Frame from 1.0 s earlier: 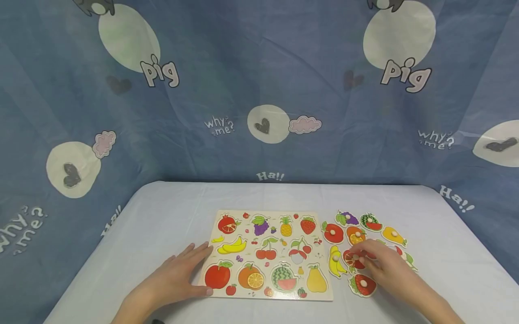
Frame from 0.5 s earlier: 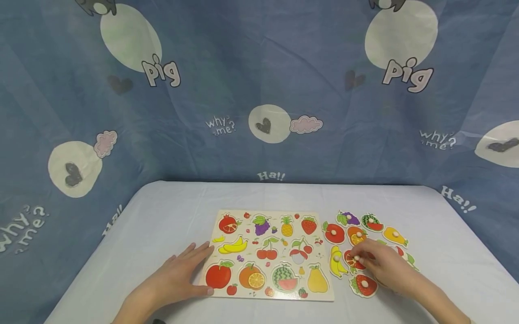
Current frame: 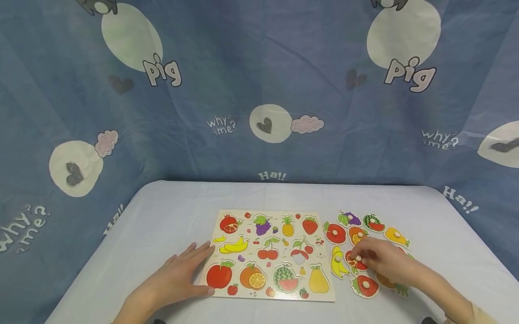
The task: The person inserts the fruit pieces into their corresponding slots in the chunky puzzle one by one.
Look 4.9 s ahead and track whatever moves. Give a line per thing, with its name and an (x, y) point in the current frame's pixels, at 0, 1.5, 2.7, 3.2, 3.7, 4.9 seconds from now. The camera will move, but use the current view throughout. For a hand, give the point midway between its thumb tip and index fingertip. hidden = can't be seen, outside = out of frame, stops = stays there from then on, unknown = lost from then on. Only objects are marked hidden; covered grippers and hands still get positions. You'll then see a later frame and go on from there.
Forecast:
red pomegranate puzzle piece: (357, 260) (354, 261) (328, 258) (313, 254) (303, 247) (268, 229)
right hand: (346, 259) (344, 259) (320, 257) (307, 253) (296, 248) (262, 230)

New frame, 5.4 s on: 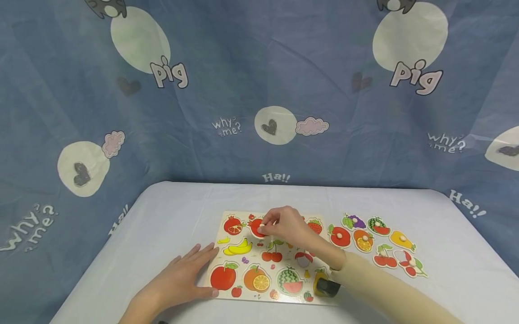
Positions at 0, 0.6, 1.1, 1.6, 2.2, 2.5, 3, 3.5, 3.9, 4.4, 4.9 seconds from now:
red pomegranate puzzle piece: (259, 228) (245, 221) (238, 220) (235, 222) stops
right hand: (254, 229) (240, 222) (231, 220) (227, 224) (226, 225) (226, 226) (227, 226) (229, 217) (234, 217) (255, 220) (276, 216)

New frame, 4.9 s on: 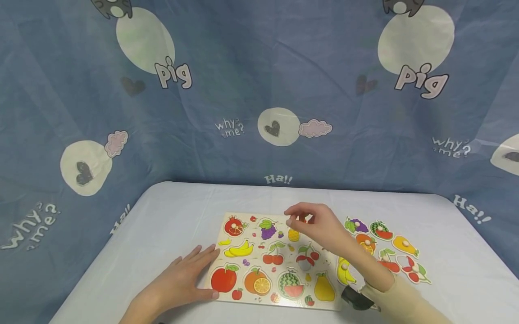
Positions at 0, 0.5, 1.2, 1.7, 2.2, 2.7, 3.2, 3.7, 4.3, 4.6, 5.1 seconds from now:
right hand: (278, 219) (300, 220) (328, 233) (346, 238) (354, 241) (355, 243) (355, 244) (353, 244) (354, 243) (356, 242) (350, 242)

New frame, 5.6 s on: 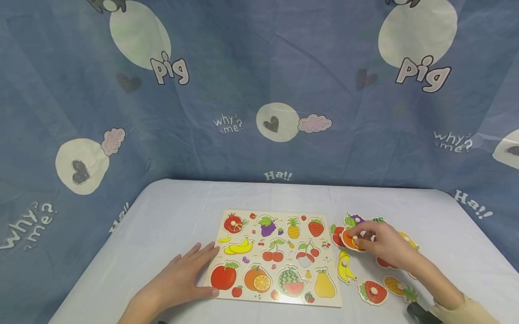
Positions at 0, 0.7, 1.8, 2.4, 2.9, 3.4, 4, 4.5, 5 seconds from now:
orange fruit puzzle piece: (353, 239) (333, 244) (293, 249) (278, 258) (270, 267) (266, 273) (258, 281) stops
right hand: (342, 238) (321, 243) (284, 248) (270, 256) (262, 265) (257, 271) (250, 278) stops

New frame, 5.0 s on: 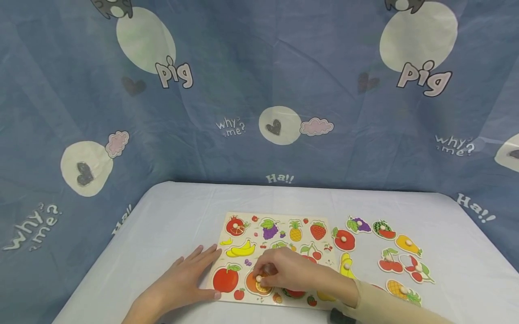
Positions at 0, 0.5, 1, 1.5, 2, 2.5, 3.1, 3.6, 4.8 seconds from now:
right hand: (249, 279) (257, 270) (267, 266) (279, 262) (294, 259) (314, 259) (336, 254) (354, 253) (378, 258)

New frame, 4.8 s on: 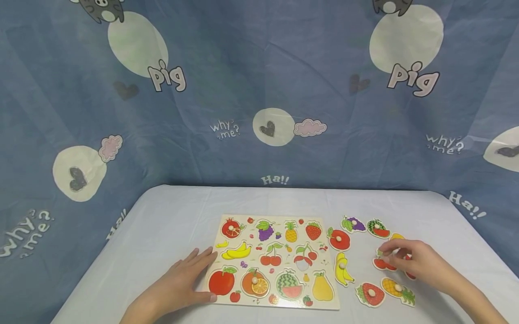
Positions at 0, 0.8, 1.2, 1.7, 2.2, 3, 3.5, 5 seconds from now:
red cherries puzzle piece: (385, 260) (385, 260) (385, 260) (383, 260) (378, 252) (362, 246) (347, 244) (310, 250)
right hand: (372, 257) (372, 258) (371, 258) (371, 258) (367, 251) (350, 244) (338, 241) (300, 248)

